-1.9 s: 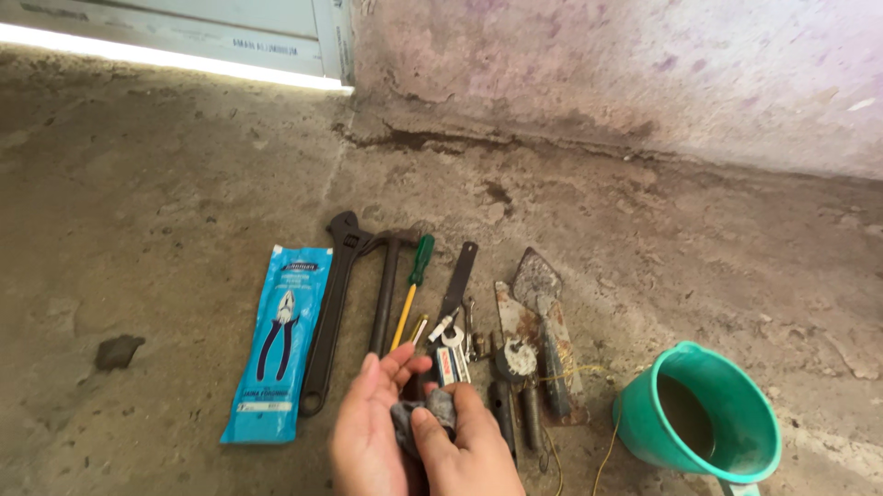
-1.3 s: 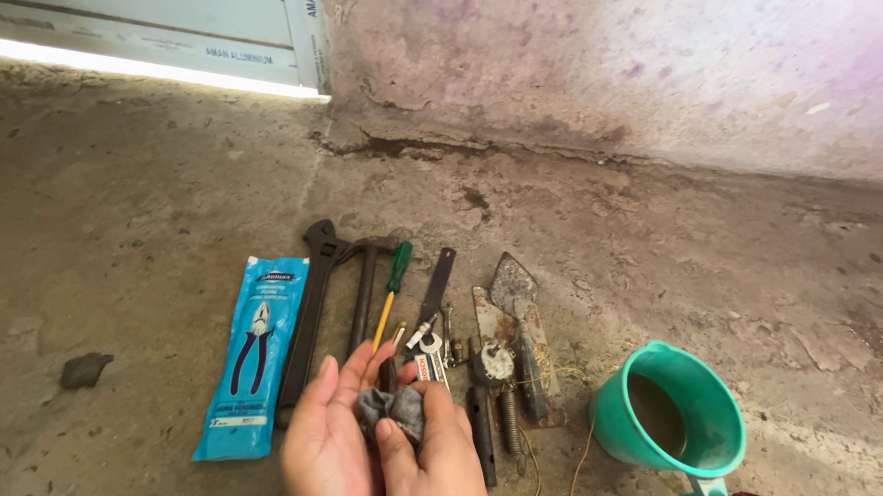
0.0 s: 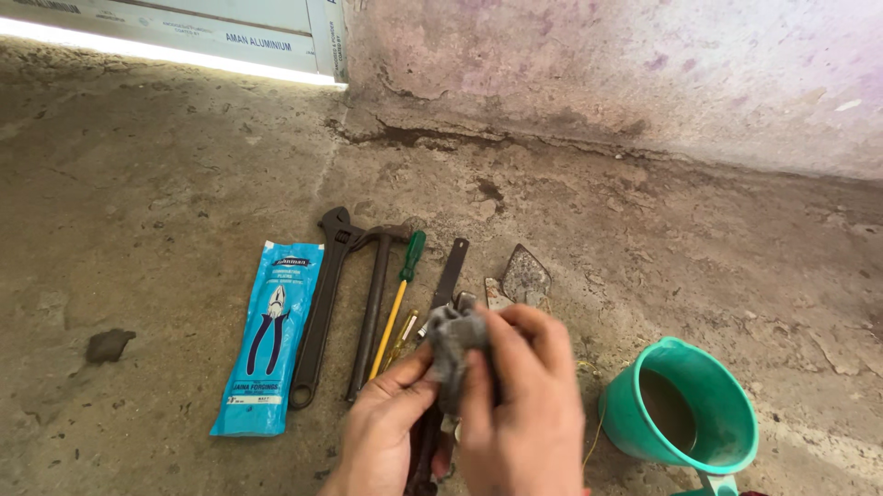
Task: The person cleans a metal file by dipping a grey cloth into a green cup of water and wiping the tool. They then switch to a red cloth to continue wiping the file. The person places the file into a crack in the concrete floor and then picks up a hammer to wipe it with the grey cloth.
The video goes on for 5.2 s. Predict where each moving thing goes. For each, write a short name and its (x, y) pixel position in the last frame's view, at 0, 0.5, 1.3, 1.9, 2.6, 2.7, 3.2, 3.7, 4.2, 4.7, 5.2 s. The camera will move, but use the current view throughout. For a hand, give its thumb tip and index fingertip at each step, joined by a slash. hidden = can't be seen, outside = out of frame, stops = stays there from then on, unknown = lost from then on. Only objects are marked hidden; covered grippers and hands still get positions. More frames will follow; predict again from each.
dark metal chisel-like file: (436, 411) (421, 386) (418, 405) (406, 364) (410, 411) (407, 368) (433, 374) (440, 383) (425, 393) (436, 377) (452, 382)
grey cloth: (455, 347) (427, 372) (474, 364) (393, 428) (440, 392) (397, 425) (456, 366) (469, 361) (445, 382) (448, 396) (461, 377)
left hand: (438, 372)/(462, 331) (408, 366)/(433, 344) (424, 372)/(464, 379) (325, 317)/(432, 318) (405, 351)/(438, 353) (388, 331)/(422, 314) (403, 341)/(461, 330) (395, 357)/(457, 337) (394, 355)/(442, 337) (399, 361)/(454, 349) (434, 363)/(453, 409)
right hand: (483, 357)/(490, 308) (412, 396)/(433, 339) (459, 361)/(470, 326) (385, 437)/(396, 402) (432, 388)/(442, 364) (393, 434)/(405, 406) (448, 370)/(463, 349) (451, 366)/(465, 349) (442, 390)/(447, 366) (437, 401)/(448, 381) (446, 378)/(466, 359)

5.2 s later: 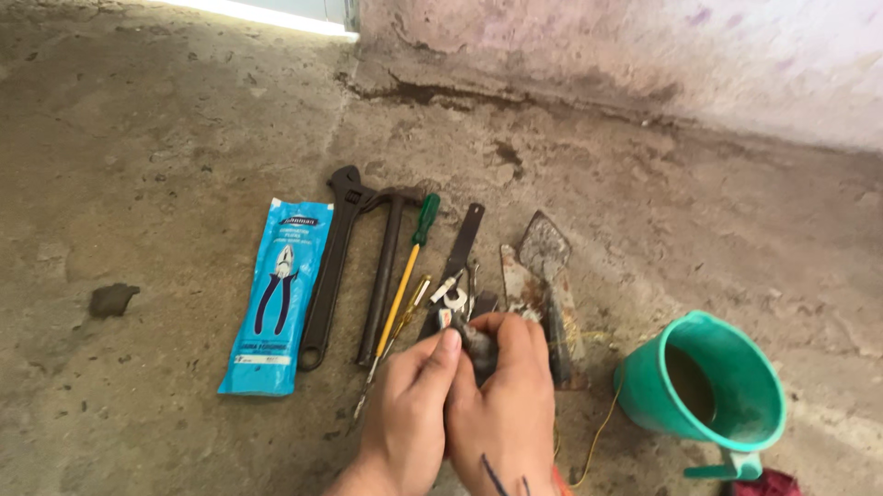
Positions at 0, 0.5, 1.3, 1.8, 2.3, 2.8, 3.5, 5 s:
dark metal chisel-like file: (469, 351) (481, 377) (442, 374) (441, 355) (410, 337) (503, 379) (478, 352) (441, 337)
grey cloth: (477, 346) (530, 319) (468, 347) (477, 339) (443, 361) (558, 309) (528, 325) (627, 323)
left hand: (451, 330)/(468, 379) (466, 348)/(509, 348) (436, 316)/(471, 342) (426, 328)/(444, 329) (395, 300)/(407, 281) (505, 396)/(468, 402) (468, 371)/(450, 361) (445, 340)/(441, 366)
right hand: (462, 346)/(483, 328) (515, 319)/(539, 303) (461, 353)/(474, 328) (466, 331)/(482, 308) (413, 393)/(426, 331) (539, 321)/(538, 287) (518, 319)/(517, 311) (673, 274)/(637, 269)

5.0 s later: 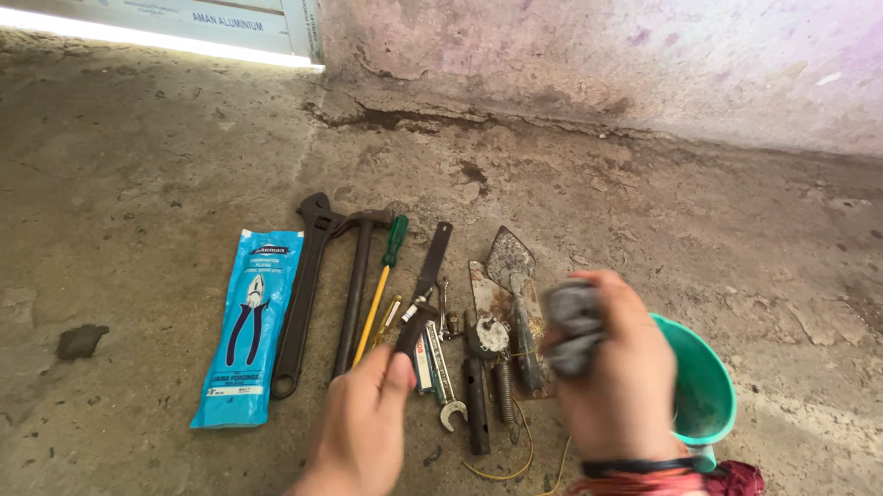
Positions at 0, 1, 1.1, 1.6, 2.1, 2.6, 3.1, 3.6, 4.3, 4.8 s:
dark metal chisel-like file: (403, 351) (415, 417) (413, 415) (404, 410) (342, 365) (348, 373) (356, 348) (457, 351) (435, 374) (459, 361)
grey cloth: (573, 328) (451, 339) (437, 342) (431, 319) (333, 418) (350, 405) (418, 389) (522, 303) (454, 325) (484, 304)
left hand: (406, 354)/(405, 381) (411, 354)/(455, 399) (408, 346)/(440, 350) (407, 332)/(446, 320) (316, 304)/(361, 287) (324, 318)/(369, 317) (280, 284)/(314, 279) (428, 361)/(429, 398) (425, 338)/(461, 337) (445, 361)/(476, 348)
right hand: (610, 278)/(580, 276) (437, 330)/(474, 304) (429, 343)/(460, 327) (418, 340)/(431, 272) (350, 440)/(332, 381) (354, 419)/(360, 356) (394, 400)/(393, 369) (505, 302)/(511, 268) (459, 341)/(471, 281) (500, 316)/(504, 264)

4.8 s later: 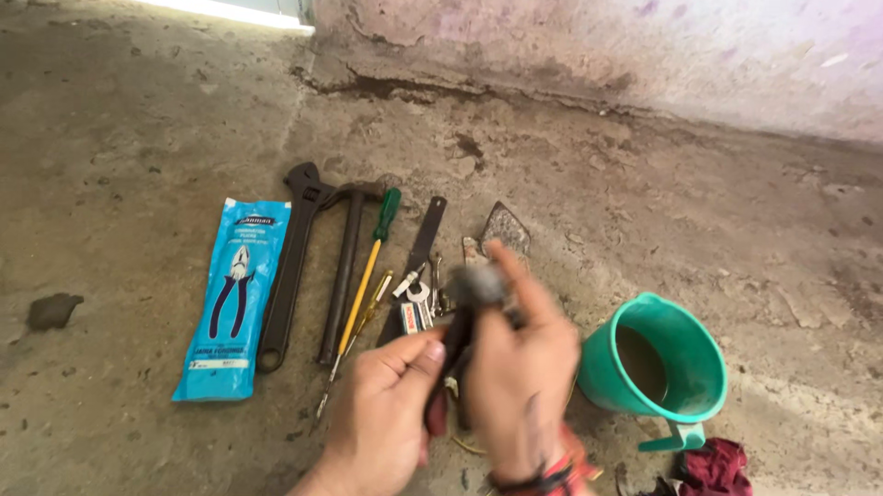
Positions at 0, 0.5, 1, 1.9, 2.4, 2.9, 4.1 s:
dark metal chisel-like file: (451, 347) (386, 348) (454, 373) (596, 352) (556, 348) (501, 363) (575, 345)
grey cloth: (477, 289) (410, 322) (507, 307) (668, 370) (620, 355) (650, 329) (644, 346)
left hand: (437, 347)/(469, 335) (388, 335)/(413, 323) (435, 354)/(478, 346) (598, 363)/(614, 359) (556, 367)/(562, 355) (496, 392)/(500, 373) (569, 365)/(577, 345)
right hand: (494, 302)/(499, 249) (390, 360)/(396, 314) (537, 291)/(523, 274) (665, 395)/(681, 354) (627, 368)/(630, 358) (660, 340)/(656, 312) (651, 323)/(642, 331)

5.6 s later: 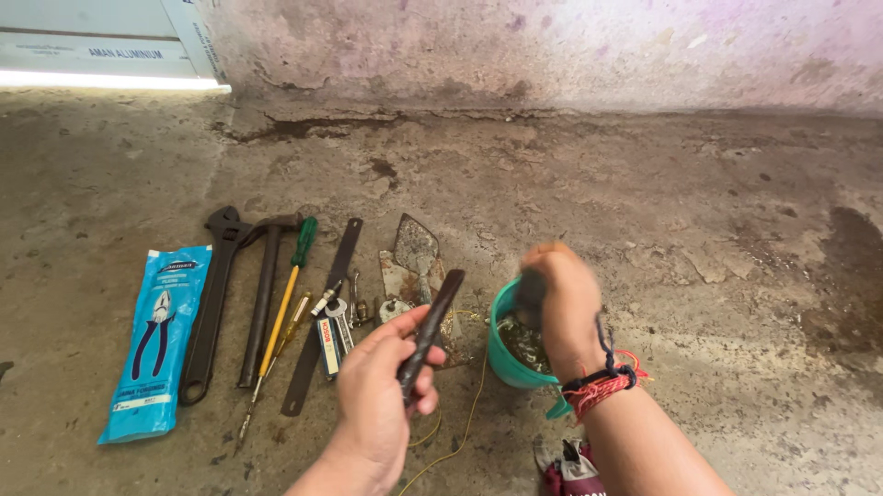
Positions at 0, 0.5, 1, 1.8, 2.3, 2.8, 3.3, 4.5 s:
dark metal chisel-like file: (428, 335) (234, 408) (297, 400) (286, 390) (333, 387) (287, 369) (258, 352) (245, 352)
grey cloth: (531, 295) (254, 357) (287, 345) (313, 322) (366, 305) (366, 309) (230, 398) (225, 409)
left hand: (407, 344)/(428, 313) (172, 352)/(268, 338) (239, 375)/(314, 374) (240, 358)/(306, 358) (289, 373)/(345, 366) (254, 369)/(296, 348) (232, 354)/(264, 344) (219, 349)/(259, 340)
right hand: (540, 259)/(527, 261) (246, 385)/(251, 330) (277, 353)/(278, 320) (309, 336)/(304, 302) (366, 307)/(369, 278) (387, 293)/(364, 275) (221, 412)/(229, 368) (207, 411)/(224, 385)

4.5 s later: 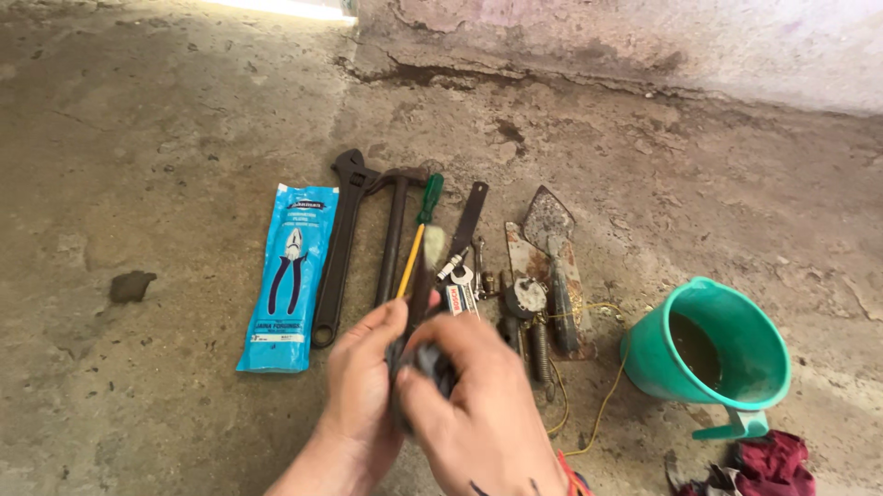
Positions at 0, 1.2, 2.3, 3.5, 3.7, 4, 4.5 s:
dark metal chisel-like file: (417, 314) (410, 310) (386, 343) (419, 315) (436, 353) (493, 382) (440, 339)
grey cloth: (425, 375) (497, 311) (428, 342) (411, 334) (458, 292) (525, 273) (465, 328)
left hand: (394, 307)/(429, 304) (391, 290)/(395, 287) (352, 299)/(386, 327) (391, 298)/(451, 291) (421, 309)/(481, 308) (483, 334)/(523, 361) (413, 288)/(465, 268)
right hand: (410, 374)/(420, 349) (475, 316)/(470, 299) (425, 341)/(432, 329) (406, 345)/(429, 305) (444, 302)/(474, 276) (518, 275)/(538, 254) (455, 339)/(468, 299)

